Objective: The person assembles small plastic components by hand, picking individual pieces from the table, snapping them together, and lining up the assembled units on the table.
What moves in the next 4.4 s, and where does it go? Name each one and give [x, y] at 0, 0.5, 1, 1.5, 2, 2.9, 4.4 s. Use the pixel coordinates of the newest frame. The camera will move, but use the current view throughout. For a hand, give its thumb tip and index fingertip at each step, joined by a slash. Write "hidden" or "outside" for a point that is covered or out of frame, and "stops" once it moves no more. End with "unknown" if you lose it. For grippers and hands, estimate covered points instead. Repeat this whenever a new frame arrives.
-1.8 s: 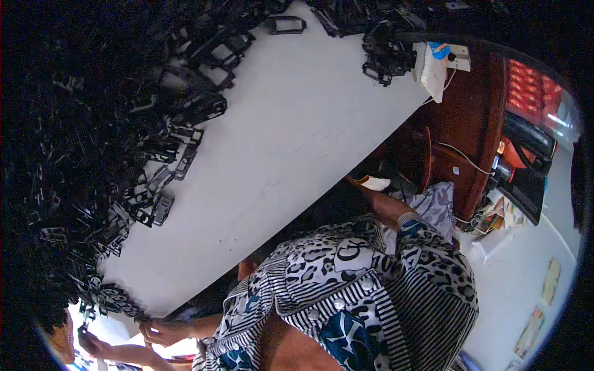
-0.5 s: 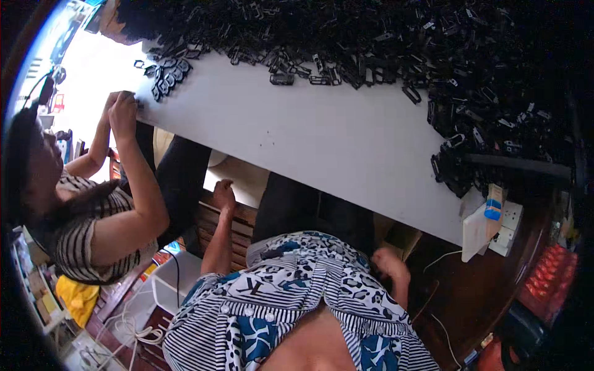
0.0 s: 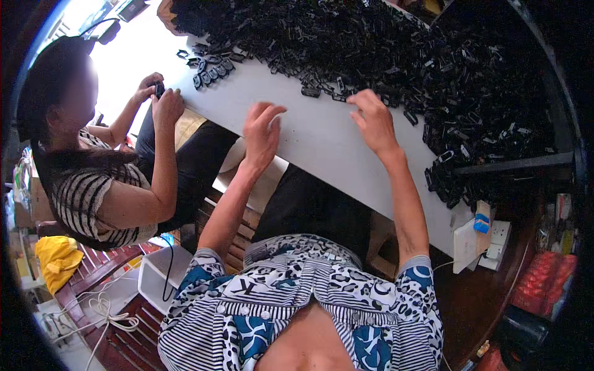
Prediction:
black plastic clip insert: [311, 92] [311, 127] [303, 130] [303, 130] [303, 130] [303, 130] [333, 141]
black plastic clip insert: hidden [344, 129] [337, 148] [342, 154] [343, 164] [339, 168] hidden
black oval plastic shell: hidden hidden hidden [412, 132] [389, 153] [372, 156] [335, 169]
left hand: [277, 120]/[283, 110] [304, 133]/[308, 120] [337, 153]/[340, 150] [333, 168]/[339, 153] [334, 166]/[347, 155] [330, 176]/[335, 157] [334, 135]/[336, 131]
right hand: [350, 115]/[350, 102] [355, 128]/[347, 120] [351, 150]/[352, 140] [413, 139]/[413, 132] [397, 162]/[398, 150] [375, 160]/[387, 156] [359, 154]/[364, 136]

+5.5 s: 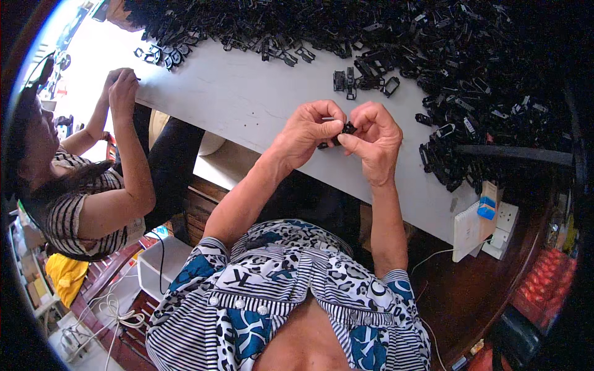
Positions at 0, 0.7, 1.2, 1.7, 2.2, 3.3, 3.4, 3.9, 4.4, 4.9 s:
black plastic clip insert: [345, 128] [343, 133] [351, 130] [337, 103] [333, 111] [317, 111] stops
black oval plastic shell: hidden hidden hidden hidden [389, 130] [385, 138] [373, 141] stops
black plastic clip insert: hidden hidden [356, 131] [369, 134] [368, 143] [365, 143] [365, 143] [365, 143] hidden hidden
left hand: [342, 123]/[337, 123] [348, 114]/[345, 124] [357, 117]/[354, 127] [332, 89]/[337, 95] [335, 114]/[335, 103] [309, 120]/[312, 102] stops
right hand: [339, 134]/[357, 126] [342, 143]/[361, 136] [351, 144]/[365, 140] [373, 136]/[373, 124] [373, 149]/[377, 135] [382, 150]/[391, 133] [370, 151]/[378, 134] stops

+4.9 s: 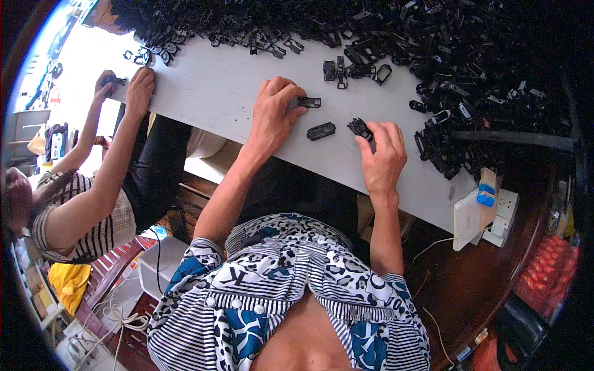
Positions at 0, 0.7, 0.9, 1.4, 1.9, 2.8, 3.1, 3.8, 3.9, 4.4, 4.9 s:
black plastic clip insert: [308, 102] [307, 102] [308, 102] [309, 102] [309, 102] [307, 103] [306, 100] [289, 94] [285, 94] [330, 130] [341, 133]
black oval plastic shell: [321, 131] [321, 131] [321, 131] [321, 131] [321, 131] [321, 131] [321, 131] [309, 123] [305, 110] [284, 98] [284, 98]
black oval plastic shell: [362, 129] [354, 126] [353, 124] [350, 124] [346, 121] [344, 124] [340, 116] [315, 115] [313, 103] [294, 89] [294, 89]
black oval plastic shell: [418, 107] [418, 107] [418, 107] [418, 107] [418, 107] [418, 107] [418, 107] [418, 107] [418, 107] [417, 99] [388, 117]
left hand: [301, 112]/[303, 95] [302, 111]/[303, 95] [302, 110]/[302, 94] [303, 111]/[304, 90] [304, 112]/[305, 93] [303, 110]/[304, 93] [302, 110]/[302, 91] [285, 105]/[281, 88] [279, 105]/[276, 87] [320, 137]/[325, 121] [334, 143]/[338, 123]
right hand: [359, 141]/[370, 125] [355, 138]/[363, 122] [353, 137]/[362, 121] [352, 136]/[360, 119] [348, 131]/[355, 122] [349, 133]/[353, 124] [344, 127]/[348, 114] [308, 134]/[320, 116] [302, 122]/[317, 106] [412, 102]/[413, 96] [384, 123]/[391, 118]

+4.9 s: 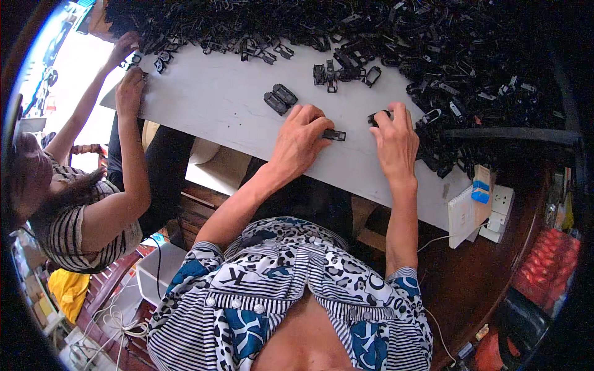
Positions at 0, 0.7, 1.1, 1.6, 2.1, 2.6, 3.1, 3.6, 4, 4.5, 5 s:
black oval plastic shell: [276, 103] [276, 103] [276, 103] [274, 102] [224, 94] stops
black oval plastic shell: [379, 118] [335, 136] [337, 122] [292, 88] [261, 97] stops
black oval plastic shell: [372, 76] [372, 76] [372, 76] [372, 76] [372, 76] [372, 101] [371, 109] [372, 120] [324, 123] [320, 125] [327, 127]
black plastic clip insert: [319, 74] [319, 74] [319, 74] [319, 74] [319, 74] [321, 78] [315, 102] [321, 128] [314, 125] stops
left hand: [327, 145]/[330, 126] [325, 144]/[327, 123] [311, 143]/[315, 127] [278, 127]/[277, 101] [233, 110]/[231, 89] [313, 86]/[326, 67] [317, 118]/[316, 86] [318, 141]/[320, 115] [311, 131]/[316, 115] stops
right hand: [375, 124]/[382, 119] [342, 144]/[342, 130] [339, 134]/[345, 119] [297, 94]/[303, 85] [341, 79]/[331, 66] [371, 117]/[368, 104] [364, 115]/[370, 95] [369, 126]/[375, 112] [321, 133]/[330, 122] [318, 134]/[327, 123] [326, 138]/[328, 116]

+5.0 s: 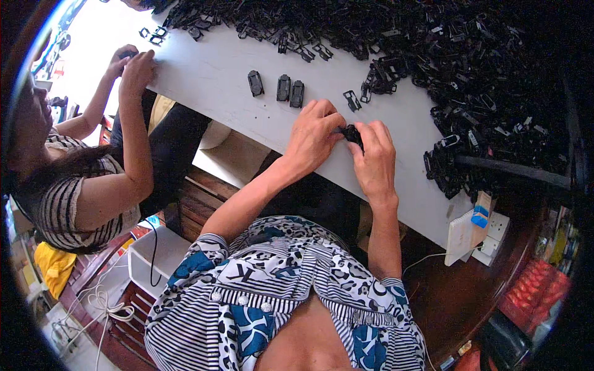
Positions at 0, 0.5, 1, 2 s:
black oval plastic shell: [354, 134] [351, 131] [353, 127] [297, 93]
left hand: [336, 136]/[342, 123] [336, 135]/[341, 124] [337, 135]/[339, 123] [259, 100]/[250, 77]
right hand: [350, 145]/[357, 124] [355, 142]/[357, 122] [357, 136]/[358, 119] [294, 98]/[305, 87]

